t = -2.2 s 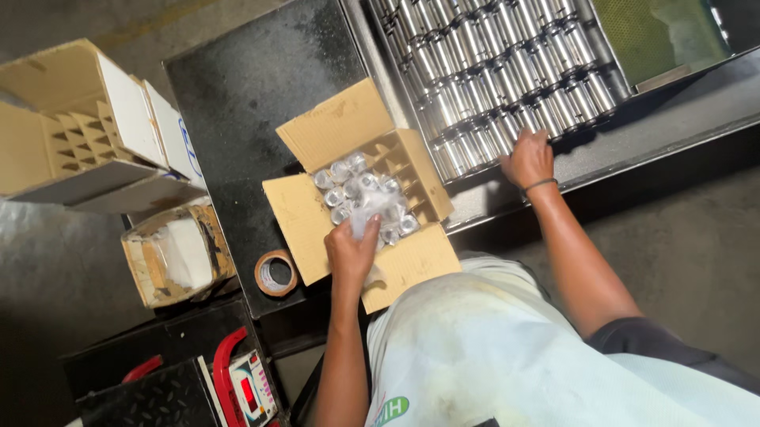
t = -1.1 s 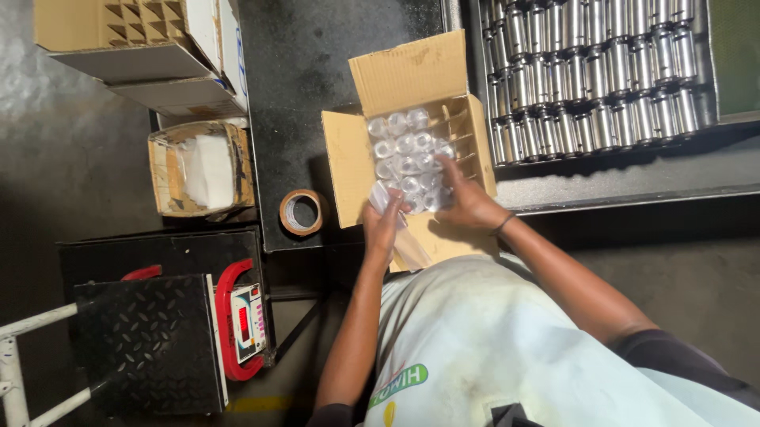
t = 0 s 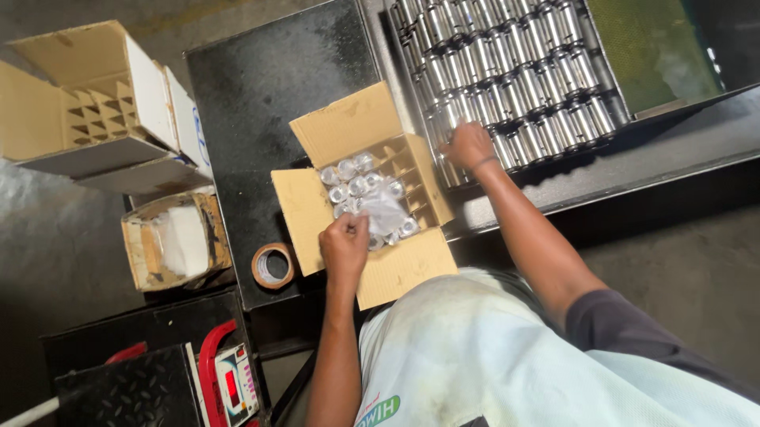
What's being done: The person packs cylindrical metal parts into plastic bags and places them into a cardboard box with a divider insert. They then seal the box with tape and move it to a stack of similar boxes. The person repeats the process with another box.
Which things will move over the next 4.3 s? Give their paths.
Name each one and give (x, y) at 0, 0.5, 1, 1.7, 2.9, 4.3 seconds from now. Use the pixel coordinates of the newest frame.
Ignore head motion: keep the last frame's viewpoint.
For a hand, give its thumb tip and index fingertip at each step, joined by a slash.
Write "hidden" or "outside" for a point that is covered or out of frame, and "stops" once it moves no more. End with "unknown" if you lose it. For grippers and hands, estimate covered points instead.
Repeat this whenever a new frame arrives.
shiny metal cylinder: (455, 121) (405, 215) (403, 230) (432, 244) (391, 202) (393, 209)
clear plastic bag: (380, 213) (380, 207) (372, 232) (413, 248) (389, 201) (390, 209)
left hand: (365, 213)/(360, 229) (380, 211)/(382, 217) (409, 233)/(410, 242) (335, 251)/(347, 264) (157, 239)/(142, 237) (150, 242)/(151, 249)
right hand: (446, 143)/(463, 141) (427, 218)/(420, 209) (408, 230)/(399, 217) (424, 253)/(419, 233) (378, 203)/(385, 196) (381, 207)/(388, 202)

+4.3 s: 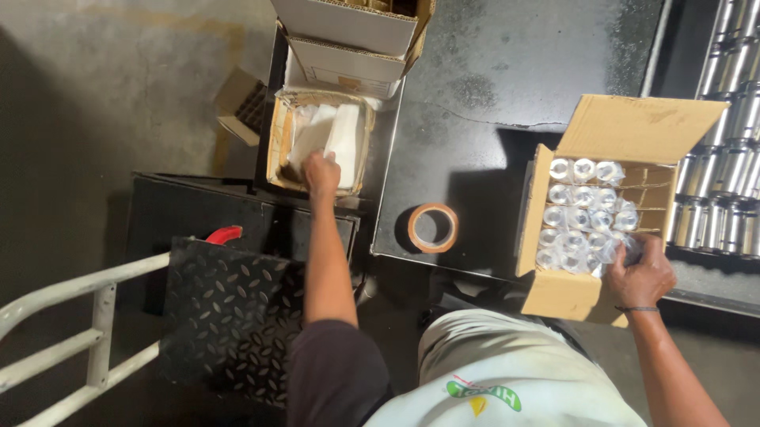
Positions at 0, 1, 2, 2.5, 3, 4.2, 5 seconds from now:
bundle of white plastic bags: (341, 140) (759, 388) outside outside (688, 285) (659, 266) (645, 290)
shiny metal cylinder: (626, 249) (680, 275) (680, 275) hidden hidden hidden hidden
shiny metal cylinder: hidden hidden hidden hidden hidden (756, 243) (689, 280)
clear plastic bag: (621, 247) (680, 275) (680, 275) hidden hidden hidden hidden
clear plastic bag: hidden hidden hidden hidden hidden (694, 275) (676, 283)
left hand: (335, 149)/(329, 155) (718, 396)/(719, 350) outside outside (714, 249)/(707, 243) (682, 269)/(668, 261) (682, 268)/(680, 267)
right hand: (622, 244)/(636, 243) outside outside/(746, 352) (751, 349)/(757, 320) (684, 289)/(673, 271) (708, 266)/(731, 260) (716, 281)/(692, 267)

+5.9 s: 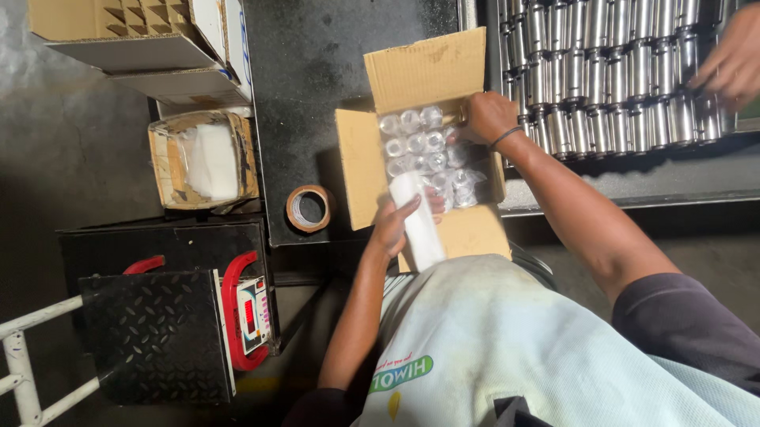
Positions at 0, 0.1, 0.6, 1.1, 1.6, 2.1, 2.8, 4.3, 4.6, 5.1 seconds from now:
bundle of white plastic bags: (417, 221) (411, 216) (417, 187) (384, 197) (385, 198) (407, 186) (432, 178) (420, 207) (440, 183) (434, 180)
shiny metal cylinder: hidden hidden hidden hidden hidden hidden (551, 86) (456, 114) stops
clear plastic bag: hidden hidden (464, 191) (432, 186) (450, 177) (456, 178) (463, 161) (457, 115) stops
clear plastic bag: hidden hidden hidden hidden hidden hidden hidden (467, 191) (473, 183) (471, 163)
left hand: (419, 198)/(426, 189) (417, 193)/(419, 183) (446, 173)/(437, 168) (403, 163)/(397, 172) (412, 174)/(408, 174) (437, 182)/(427, 171) (455, 167)/(444, 167) (438, 175)/(440, 172) (462, 186)/(452, 177) (457, 173)/(443, 172)
right hand: (457, 131)/(473, 113) (451, 141)/(468, 124) (485, 179)/(494, 162) (466, 171)/(470, 144) (478, 165)/(476, 168) (489, 174)/(505, 131) (554, 91)/(566, 117) (476, 171)/(478, 168) (484, 193)/(489, 162) (536, 167)/(517, 183)

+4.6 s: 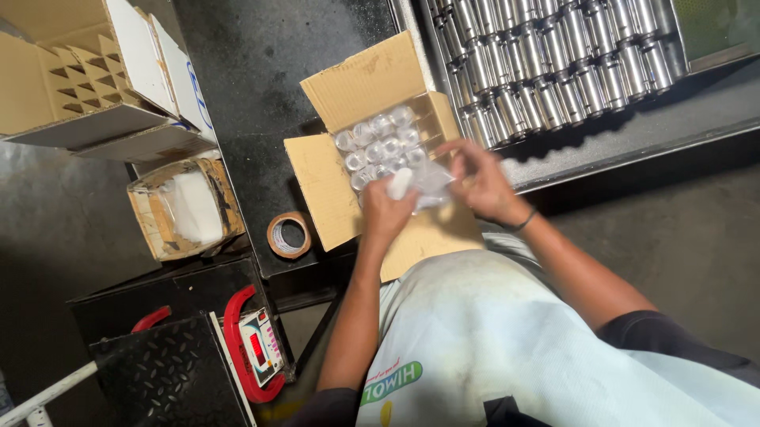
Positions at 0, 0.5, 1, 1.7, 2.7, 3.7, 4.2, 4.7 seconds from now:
bundle of white plastic bags: (398, 187) (390, 186) (390, 219) (423, 211) (410, 179) (394, 218) (423, 180) (412, 179)
shiny metal cylinder: hidden (471, 156) (448, 184) hidden hidden hidden hidden hidden
shiny metal cylinder: hidden hidden hidden hidden (472, 172) (441, 173) hidden hidden
clear plastic bag: (430, 180) (421, 162) (432, 187) hidden hidden hidden hidden hidden
clear plastic bag: hidden hidden hidden (421, 178) (437, 164) (439, 173) hidden hidden
clear plastic bag: hidden hidden hidden hidden hidden hidden (443, 180) (442, 163)
left hand: (418, 186)/(409, 178) (409, 174)/(398, 175) (392, 182)/(394, 176) (404, 182)/(413, 173) (426, 171)/(422, 164) (399, 194)/(397, 179) (444, 186)/(439, 179) (430, 172)/(420, 171)
right hand: (442, 188)/(441, 156) (490, 151)/(478, 169) (451, 198)/(444, 179) (428, 173)/(433, 171) (490, 178)/(478, 175) (425, 175)/(421, 153) (446, 197)/(439, 158) (521, 128)/(538, 147)

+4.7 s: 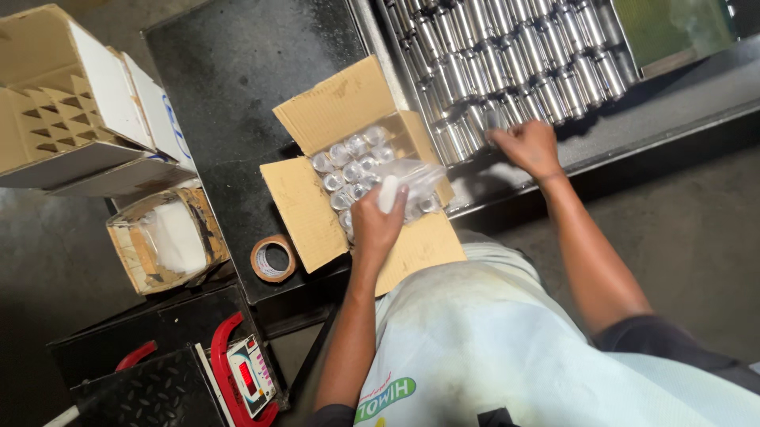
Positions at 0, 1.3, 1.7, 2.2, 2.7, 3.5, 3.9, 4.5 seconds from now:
bundle of white plastic bags: (387, 196) (391, 221) (401, 220) (377, 197) (377, 222) (367, 232) (372, 222) (376, 208)
shiny metal cylinder: (495, 123) (412, 167) (412, 167) (412, 167) (412, 167) hidden hidden hidden
shiny metal cylinder: hidden hidden hidden (477, 132) (415, 209) (404, 143) stops
clear plastic bag: hidden hidden (419, 209) (405, 177) (411, 207) (402, 145) stops
clear plastic bag: hidden hidden hidden hidden hidden hidden (413, 199) (399, 178)
left hand: (404, 187)/(395, 186) (375, 205)/(381, 189) (415, 200)/(416, 195) (395, 186)/(390, 190) (366, 187)/(370, 184) (363, 206)/(360, 197) (382, 193)/(380, 191) (393, 199)/(386, 202)
right hand: (491, 139)/(509, 155) (396, 203)/(403, 195) (422, 211)/(405, 183) (485, 139)/(488, 155) (413, 188)/(406, 194) (391, 164)/(387, 147) (418, 182)/(420, 176) (482, 138)/(505, 141)

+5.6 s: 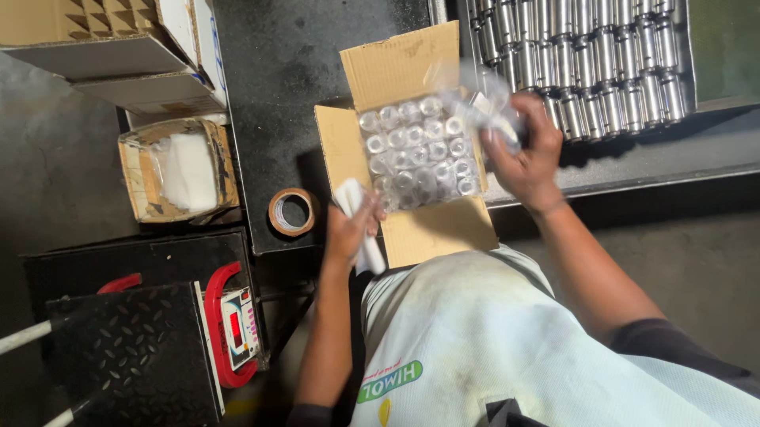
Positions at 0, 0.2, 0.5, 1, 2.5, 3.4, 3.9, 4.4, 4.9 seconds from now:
cardboard box with divider insert: (418, 151) (418, 151) (412, 155) (395, 200) (399, 207) stops
brown packing tape roll: (292, 212) (292, 212) (292, 212) (292, 212) (292, 212) (409, 201) (400, 145) (413, 312) (342, 298)
bundle of white plastic bags: (359, 225) (369, 238) (373, 237) (323, 214) (361, 250) (360, 245) (376, 245) (405, 330) (349, 337)
shiny metal cylinder: (493, 116) (446, 103) (446, 103) (446, 103) hidden hidden hidden hidden hidden
clear plastic bag: (477, 101) (446, 103) (446, 103) (446, 103) hidden hidden hidden hidden hidden
left hand: (374, 193)/(375, 200) (377, 233)/(369, 231) (389, 232)/(381, 215) (349, 225)/(312, 203) (414, 234)/(411, 207) (416, 232)/(406, 221) (421, 232)/(382, 216) (414, 310)/(399, 304) (359, 304)/(350, 303)
right hand: (489, 128)/(502, 107) (479, 95)/(477, 92) (515, 183)/(486, 181) (434, 236)/(458, 208) (406, 179)/(402, 167) (401, 213)/(402, 204) (380, 162)/(384, 155) (351, 168)/(377, 162) (353, 258)/(335, 209)

